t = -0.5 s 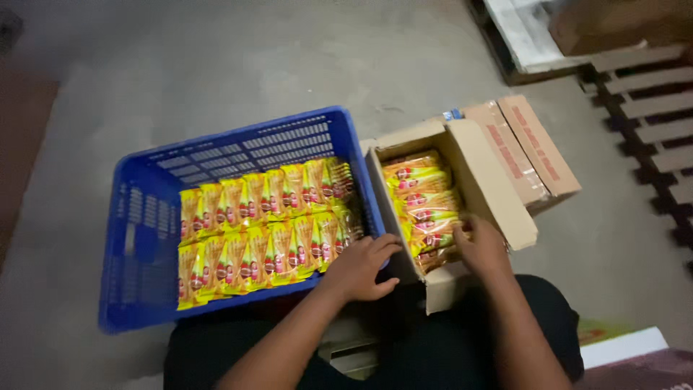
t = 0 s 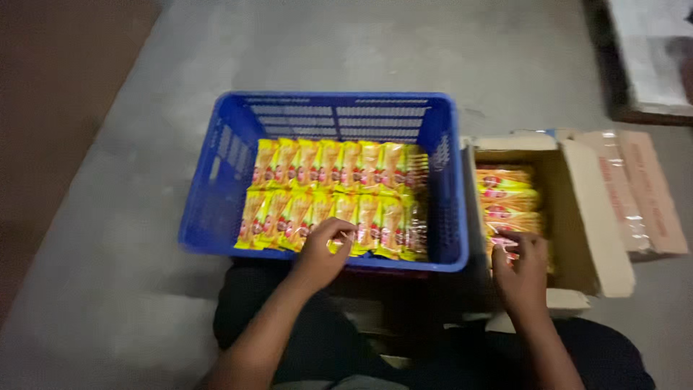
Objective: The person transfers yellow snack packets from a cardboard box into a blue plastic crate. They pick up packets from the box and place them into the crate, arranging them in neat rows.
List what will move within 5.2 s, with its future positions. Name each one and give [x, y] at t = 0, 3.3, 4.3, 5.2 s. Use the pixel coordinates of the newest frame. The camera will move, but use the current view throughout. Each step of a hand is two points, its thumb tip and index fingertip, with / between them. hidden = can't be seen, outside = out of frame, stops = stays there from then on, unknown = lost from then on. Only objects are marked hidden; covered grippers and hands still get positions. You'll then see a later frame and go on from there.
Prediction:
yellow snack packets: [253, 219] [306, 213] [416, 267] [539, 278]
left hand: [350, 239]/[357, 230] [295, 234]/[292, 221] [390, 277]/[390, 253] [482, 295]/[490, 266]
right hand: [499, 246]/[503, 233] [524, 231]/[521, 214] [479, 241]/[477, 226] [566, 306]/[579, 286]

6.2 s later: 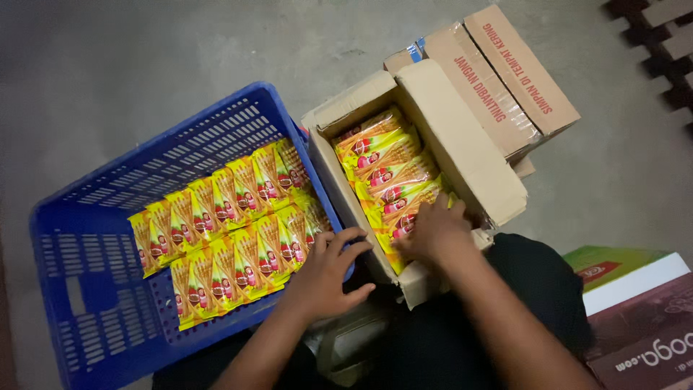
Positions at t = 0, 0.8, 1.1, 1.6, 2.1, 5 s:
yellow snack packets: [409, 230] [406, 229] [405, 231] [404, 238] [399, 260] [399, 260]
yellow snack packets: [144, 244] [144, 244] [144, 244] [144, 244] [144, 244] [96, 271]
left hand: [370, 288]/[371, 249] [373, 287]/[370, 246] [372, 288]/[369, 248] [366, 287]/[367, 253] [295, 291]/[300, 287] [115, 296]/[103, 282]
right hand: [399, 239]/[426, 215] [398, 246]/[430, 200] [409, 243]/[436, 210] [410, 240]/[433, 225] [423, 249]/[426, 236] [340, 220]/[360, 199]

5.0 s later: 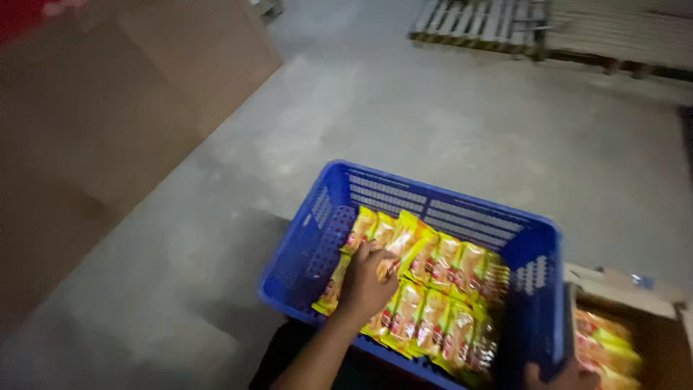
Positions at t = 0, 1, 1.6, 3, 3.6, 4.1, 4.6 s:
yellow snack packets: [396, 247] outside outside [603, 325] [603, 324] [613, 332] [613, 332]
left hand: [392, 272]/[395, 258] outside outside outside outside outside [490, 388]/outside
right hand: [533, 366]/[564, 367] outside outside [584, 312]/[646, 331] [585, 312]/[641, 326] outside/[605, 388] [555, 383]/[583, 374]

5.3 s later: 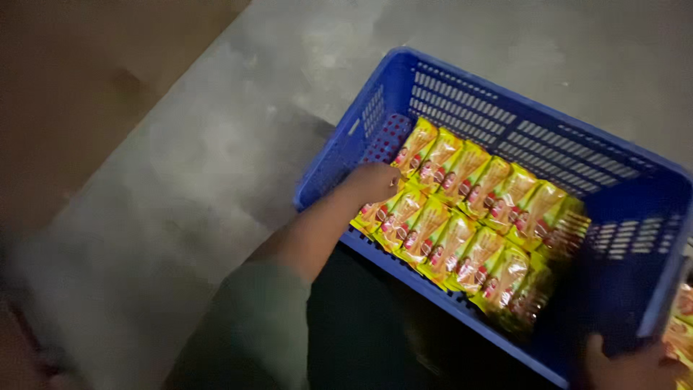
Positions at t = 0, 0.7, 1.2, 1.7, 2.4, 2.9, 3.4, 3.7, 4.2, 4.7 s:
yellow snack packets: [374, 210] [386, 192] [381, 182] [460, 211] outside outside outside outside outside outside
left hand: [395, 188]/[392, 186] [395, 218]/[378, 185] [387, 192]/[374, 178] [434, 231]/[422, 205] outside outside outside outside outside outside

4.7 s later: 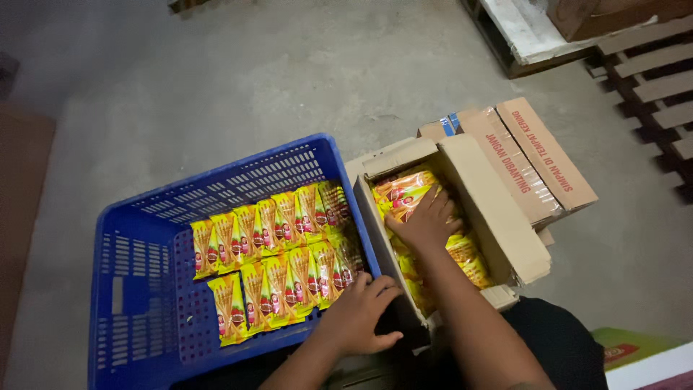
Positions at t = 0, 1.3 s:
yellow snack packets: [409, 203] [412, 232]
left hand: [402, 336]/[400, 292] [297, 346]/[300, 343]
right hand: [385, 216]/[437, 187] [389, 297]/[395, 278]

